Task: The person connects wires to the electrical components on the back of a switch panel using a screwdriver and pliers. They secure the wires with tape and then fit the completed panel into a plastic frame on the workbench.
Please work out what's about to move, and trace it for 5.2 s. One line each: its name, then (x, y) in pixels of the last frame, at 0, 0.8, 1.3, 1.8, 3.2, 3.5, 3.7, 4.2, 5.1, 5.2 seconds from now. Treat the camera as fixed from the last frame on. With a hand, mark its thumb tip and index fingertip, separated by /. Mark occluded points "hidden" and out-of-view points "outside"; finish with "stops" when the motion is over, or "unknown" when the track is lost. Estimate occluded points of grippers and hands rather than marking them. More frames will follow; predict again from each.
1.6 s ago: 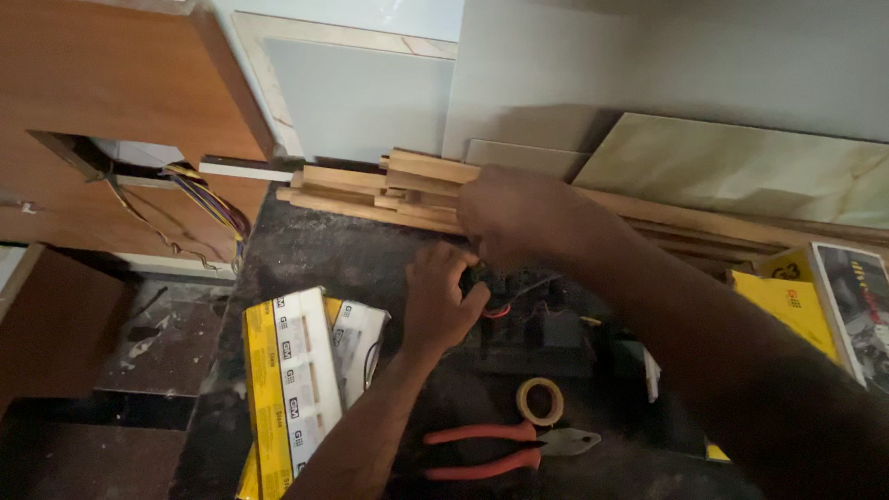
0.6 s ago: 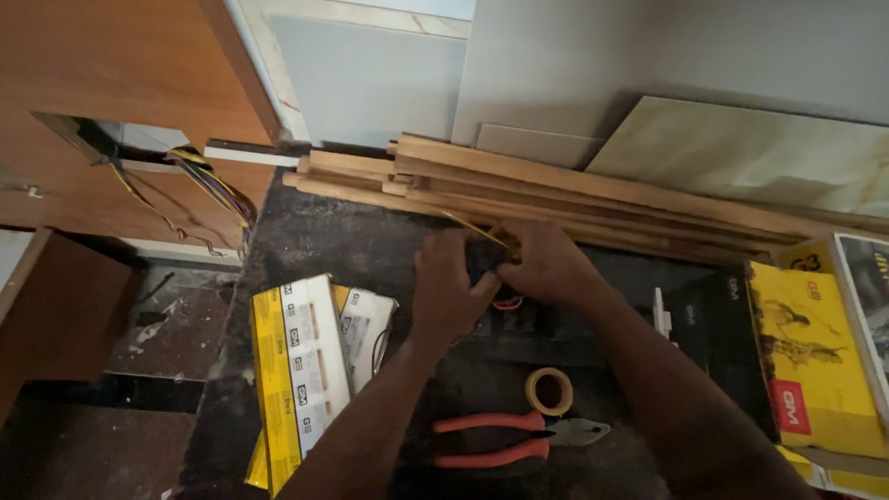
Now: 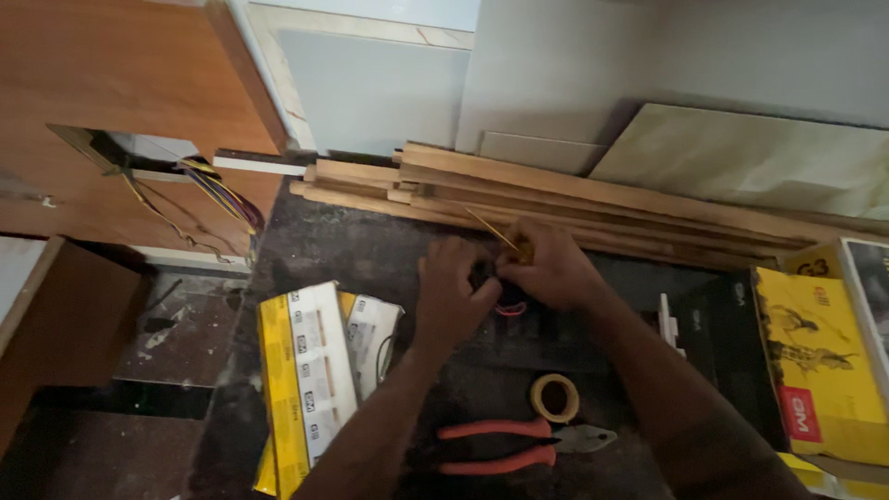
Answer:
yellow screwdriver: (503, 237) (498, 225) (543, 227) (529, 245) (544, 237) (513, 248) (512, 246) (523, 239) stops
left hand: (493, 282)/(485, 260) (488, 253)/(484, 242) (503, 274)/(488, 248) (498, 274)/(487, 256) (531, 274)/(518, 259) (528, 272)/(515, 259) (527, 273)/(514, 258) (523, 267)/(515, 261) (522, 270)/(519, 253) (523, 267)/(515, 262)
right hand: (505, 270)/(513, 251) (505, 252)/(508, 246) (557, 234)/(564, 219) (535, 250)/(536, 234) (544, 252)/(557, 223) (530, 247)/(543, 238) (521, 251)/(527, 236) (535, 247)/(540, 227) (517, 259)/(532, 228) (533, 246)/(545, 233)

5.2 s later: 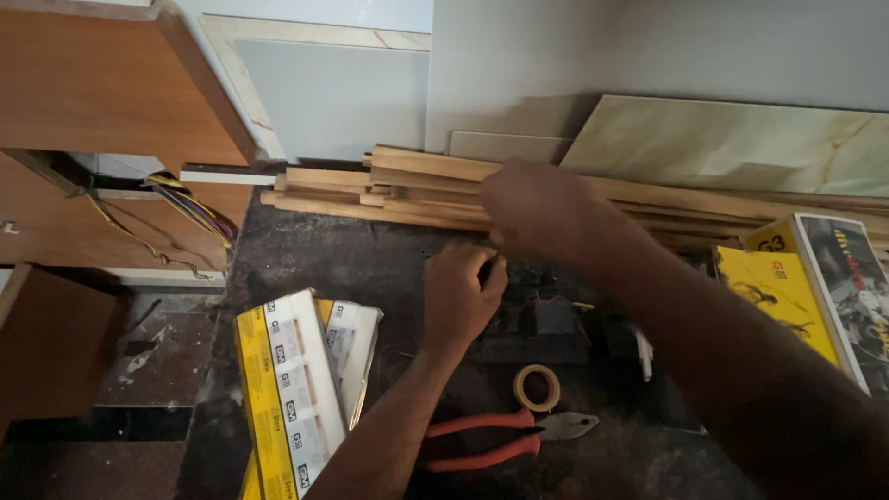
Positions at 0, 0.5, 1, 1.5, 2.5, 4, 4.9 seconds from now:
yellow screwdriver: (495, 239) (514, 221) (510, 217) (511, 217) (509, 186) (493, 237) (500, 237)
left hand: (501, 263)/(493, 258) (504, 260)/(497, 250) (507, 257)/(500, 261) (507, 257)/(495, 259) (506, 225)/(494, 236) (506, 274)/(490, 254) (500, 271)/(493, 249)
right hand: (508, 240)/(519, 227) (471, 253)/(486, 201) (542, 214)/(566, 191) (539, 224)/(559, 201) (558, 225)/(574, 202) (500, 224)/(518, 215) (503, 241)/(517, 226)

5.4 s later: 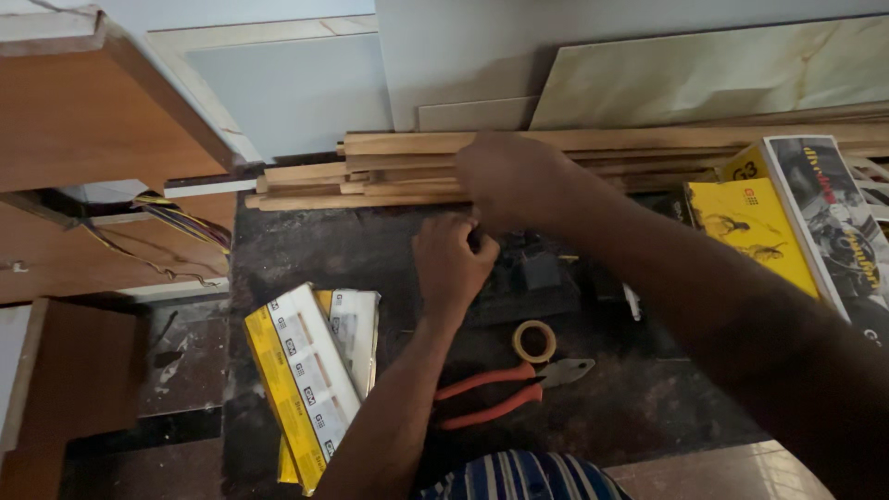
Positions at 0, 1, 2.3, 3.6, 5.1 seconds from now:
yellow screwdriver: (476, 215) (489, 197) (536, 180) (489, 207) (485, 215)
right hand: (487, 224)/(494, 203) (484, 229)/(504, 216) (533, 193)/(534, 181) (495, 215)/(495, 183) (495, 207)/(494, 179)

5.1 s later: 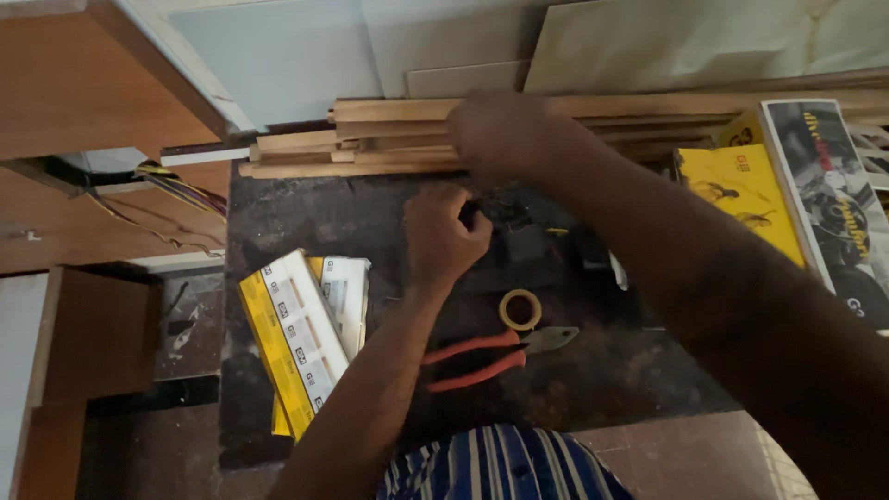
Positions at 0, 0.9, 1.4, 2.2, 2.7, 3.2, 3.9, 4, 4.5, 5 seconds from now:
yellow screwdriver: (474, 187) (474, 186) (471, 188) (469, 177) (474, 186) (479, 187) (515, 156) (497, 168) (502, 173) (537, 159)
left hand: (478, 212)/(472, 197) (484, 208)/(466, 198) (485, 212)/(464, 206) (486, 212)/(469, 201) (486, 206)/(471, 199) (488, 210)/(478, 201) (485, 218)/(476, 196) (478, 219)/(471, 195) (479, 221)/(477, 196) (498, 218)/(489, 174)
right hand: (484, 179)/(483, 150) (484, 186)/(490, 163) (485, 180)/(491, 162) (486, 181)/(490, 168) (484, 182)/(499, 164) (486, 194)/(493, 171) (508, 185)/(518, 167) (500, 202)/(503, 188) (496, 206)/(497, 206) (544, 173)/(541, 171)

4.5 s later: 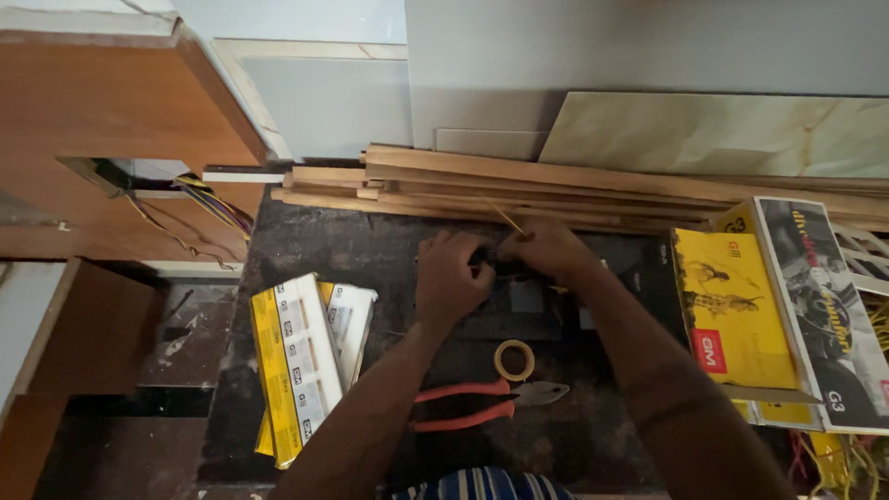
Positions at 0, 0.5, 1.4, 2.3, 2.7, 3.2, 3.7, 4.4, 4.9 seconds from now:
yellow screwdriver: (511, 224) (545, 216) (521, 223) (515, 222) (513, 218) (539, 220) (554, 230) (612, 206) (516, 217)
short black wire piece: hidden hidden hidden (487, 241) (484, 241) (488, 245) (504, 247) (511, 253) (323, 178)
left hand: (486, 265)/(487, 242) (504, 265)/(501, 224) (504, 263)/(503, 210) (520, 256)/(503, 242) (500, 258)/(509, 224) (505, 258)/(511, 236) (509, 261)/(507, 225) (524, 274)/(519, 246) (345, 199)/(360, 215)
right hand: (503, 254)/(503, 254) (551, 229)/(548, 227) (534, 220)/(547, 207) (509, 218)/(517, 197) (515, 226)/(530, 199) (545, 228)/(545, 212) (539, 256)/(563, 276) (600, 214)/(582, 230) (512, 229)/(498, 242)

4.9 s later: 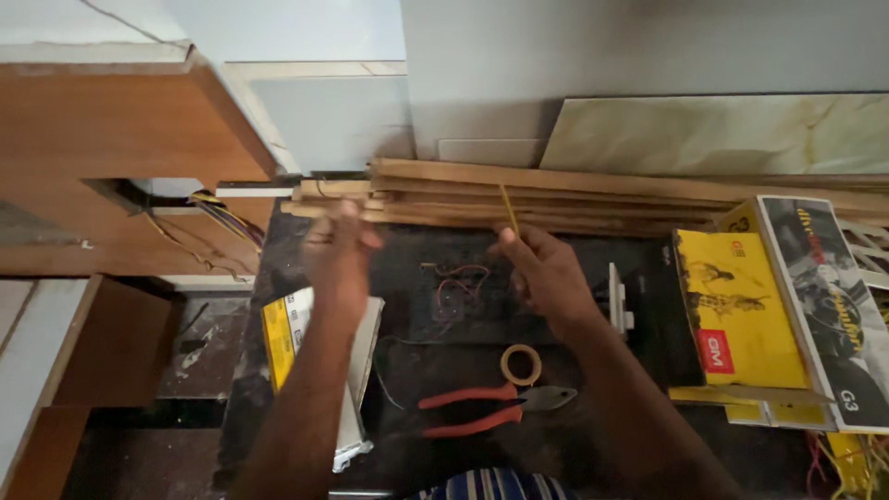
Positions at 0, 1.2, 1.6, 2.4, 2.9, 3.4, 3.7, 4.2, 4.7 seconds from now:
yellow screwdriver: (513, 222) (447, 227) (421, 250) (418, 249) (425, 246) (420, 248) (424, 250) (430, 228) (434, 224)
left hand: (347, 210)/(362, 225) (422, 265)/(418, 261) (419, 268)/(415, 263) (416, 271)/(414, 259) (434, 286)/(430, 273) (451, 285)/(425, 286) (435, 286)/(424, 280) (445, 288)/(429, 279) (445, 287)/(428, 281)
right hand: (509, 234)/(496, 247) (453, 236)/(450, 220) (433, 251)/(436, 236) (424, 246)/(430, 229) (434, 241)/(437, 224) (427, 248)/(427, 216) (427, 243)/(420, 218) (435, 216)/(446, 211) (441, 228)/(458, 219)

